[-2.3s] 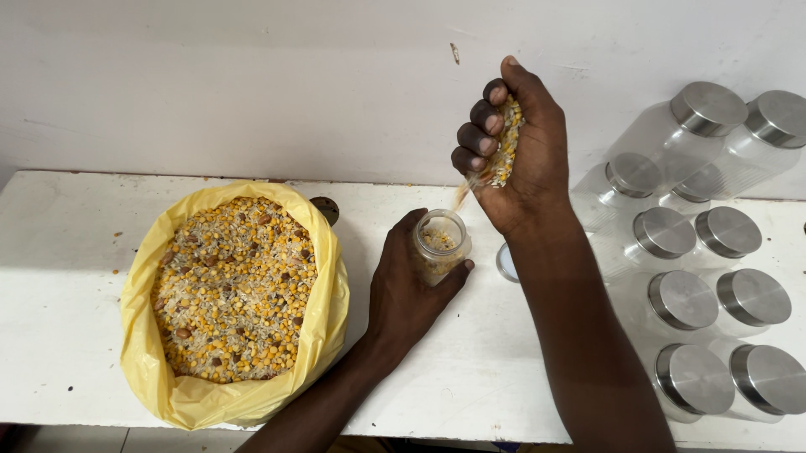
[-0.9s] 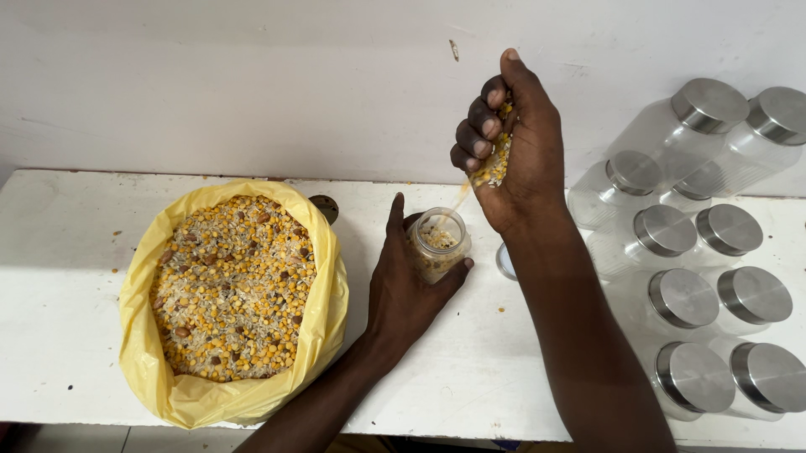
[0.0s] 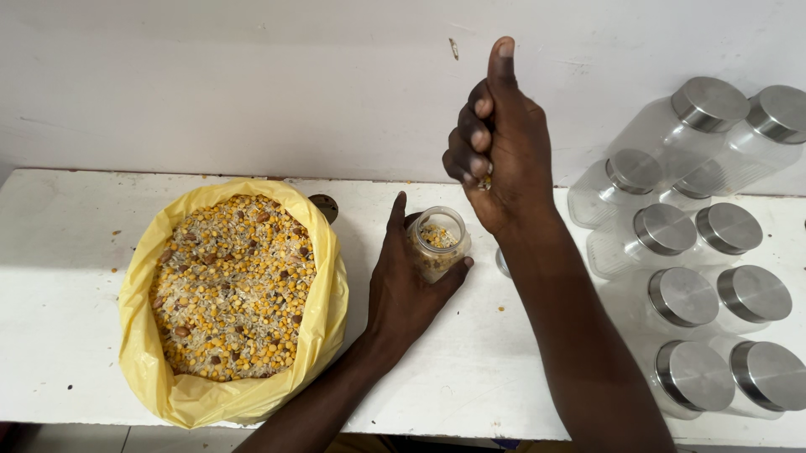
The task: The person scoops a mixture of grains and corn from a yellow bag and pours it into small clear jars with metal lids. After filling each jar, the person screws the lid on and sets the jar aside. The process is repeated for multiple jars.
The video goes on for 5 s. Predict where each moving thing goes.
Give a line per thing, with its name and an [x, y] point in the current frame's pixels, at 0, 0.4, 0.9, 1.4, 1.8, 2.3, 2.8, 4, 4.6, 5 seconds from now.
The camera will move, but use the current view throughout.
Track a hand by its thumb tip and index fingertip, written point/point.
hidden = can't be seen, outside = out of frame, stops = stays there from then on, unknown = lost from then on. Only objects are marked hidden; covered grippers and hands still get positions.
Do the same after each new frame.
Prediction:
handful of mixed grain and corn: [486, 182] [478, 182] [474, 190] [467, 198] hidden hidden hidden hidden hidden hidden
handful of mixed grain and corn: hidden hidden hidden hidden hidden hidden hidden [230, 248] [465, 180] [497, 179]
left hand: [467, 266]/[396, 195] [468, 265]/[396, 194] [468, 264]/[396, 196] [467, 268]/[396, 197] [468, 267]/[396, 198] [469, 273]/[406, 209] [468, 266]/[402, 200] [468, 264]/[403, 201] [464, 273]/[398, 206] [473, 268]/[402, 197]
right hand: [516, 50]/[491, 118] [502, 63]/[499, 135] [494, 90]/[476, 149] [461, 113]/[455, 167] [471, 107]/[462, 167] [359, 107]/[386, 167] [166, 258]/[198, 238] [190, 196]/[206, 231] [453, 109]/[467, 139] [500, 107]/[505, 136]

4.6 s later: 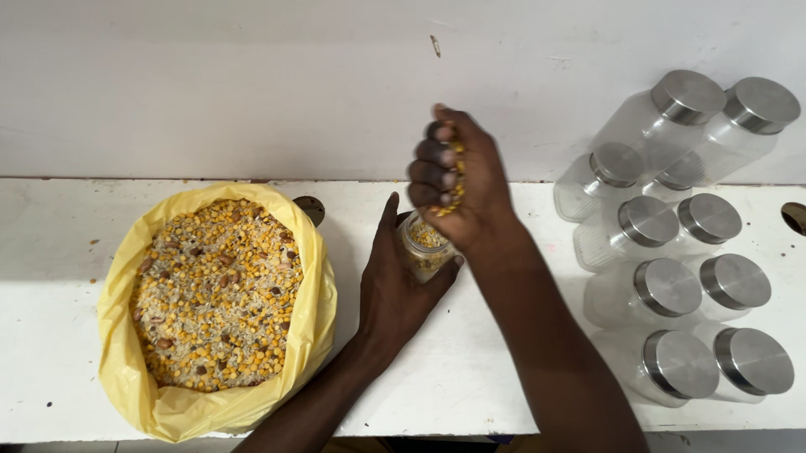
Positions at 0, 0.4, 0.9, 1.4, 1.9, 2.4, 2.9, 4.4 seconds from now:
handful of mixed grain and corn: [453, 176] [486, 175] [490, 178] [492, 176] [492, 180] [492, 179] [486, 191] [490, 179]
right hand: [439, 104]/[454, 135] [486, 101]/[492, 130] [495, 104]/[498, 134] [498, 107]/[498, 131] [505, 106]/[500, 134] [514, 101]/[500, 133] [520, 100]/[500, 142] [508, 121]/[493, 137]

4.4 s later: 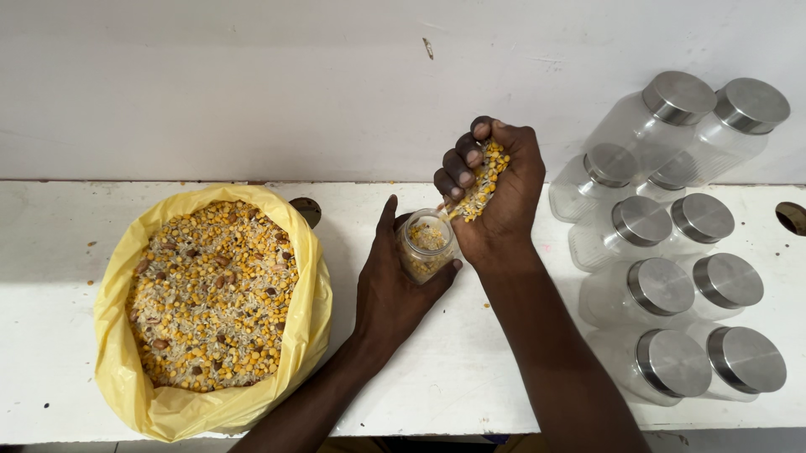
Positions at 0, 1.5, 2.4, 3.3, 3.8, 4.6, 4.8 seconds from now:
handful of mixed grain and corn: [482, 181] [476, 192] [470, 192] [462, 202] [461, 203] [451, 210] hidden
right hand: [500, 124]/[485, 140] [498, 110]/[481, 147] [472, 127]/[482, 147] [494, 113]/[472, 160] [492, 122]/[459, 164] [468, 116]/[455, 168] [422, 110]/[425, 160]

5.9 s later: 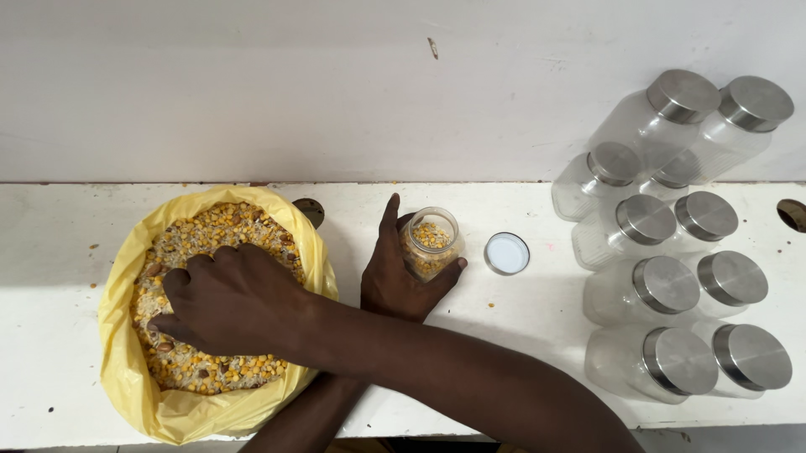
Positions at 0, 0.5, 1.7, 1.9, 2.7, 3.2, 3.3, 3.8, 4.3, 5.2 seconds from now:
handful of mixed grain and corn: hidden [141, 288] [478, 175] [478, 175] [491, 171] [496, 171] [498, 169] [494, 170] [489, 174] [487, 179]
right hand: [157, 330]/[200, 295] [130, 292]/[171, 299] [478, 97]/[486, 126] [482, 98]/[485, 128] [496, 99]/[494, 122] [506, 98]/[499, 124] [509, 96]/[503, 122] [508, 102]/[498, 123] [498, 106]/[490, 124] [492, 126]/[484, 124]

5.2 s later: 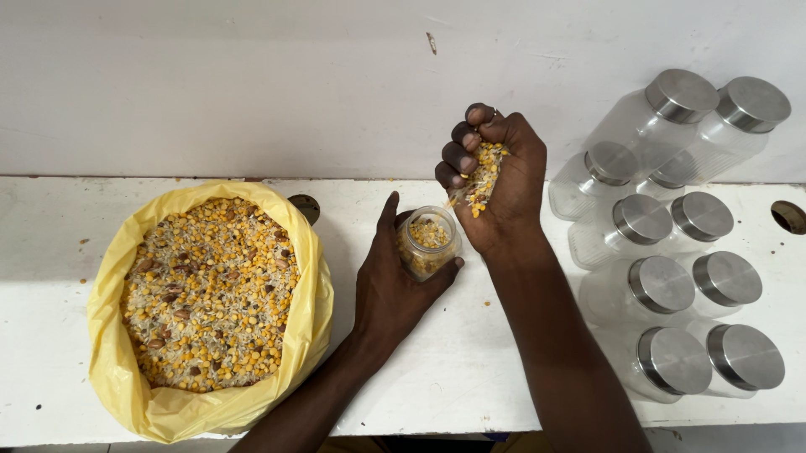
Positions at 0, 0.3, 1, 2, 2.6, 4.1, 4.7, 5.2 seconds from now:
handful of mixed grain and corn: [484, 176] [485, 172] [485, 177] [488, 179] [480, 189] [470, 188] [464, 187] hidden
right hand: [490, 123]/[482, 121] [498, 114]/[483, 122] [522, 90]/[495, 139] [531, 94]/[497, 145] [523, 95]/[488, 149] [499, 100]/[461, 152] [486, 104]/[451, 155] [474, 113]/[465, 156]

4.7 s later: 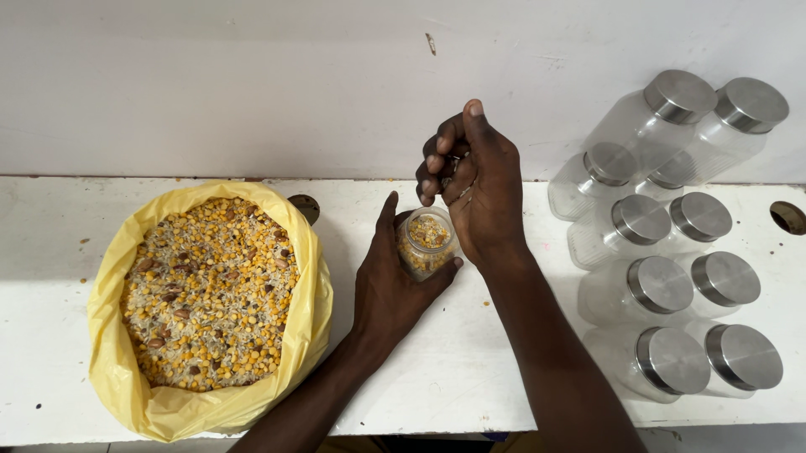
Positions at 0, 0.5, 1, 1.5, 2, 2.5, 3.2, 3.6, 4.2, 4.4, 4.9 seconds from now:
handful of mixed grain and corn: hidden hidden hidden hidden hidden [351, 159] [489, 144] [494, 142] [493, 142] [493, 141] [487, 146]
right hand: [485, 103]/[450, 154] [473, 112]/[464, 155] [155, 242]/[170, 241] [176, 318]/[218, 289] [136, 264]/[190, 279] [336, 107]/[340, 148] [493, 73]/[488, 107] [503, 69]/[497, 99] [507, 71]/[495, 94] [511, 69]/[494, 97] [505, 79]/[486, 104]

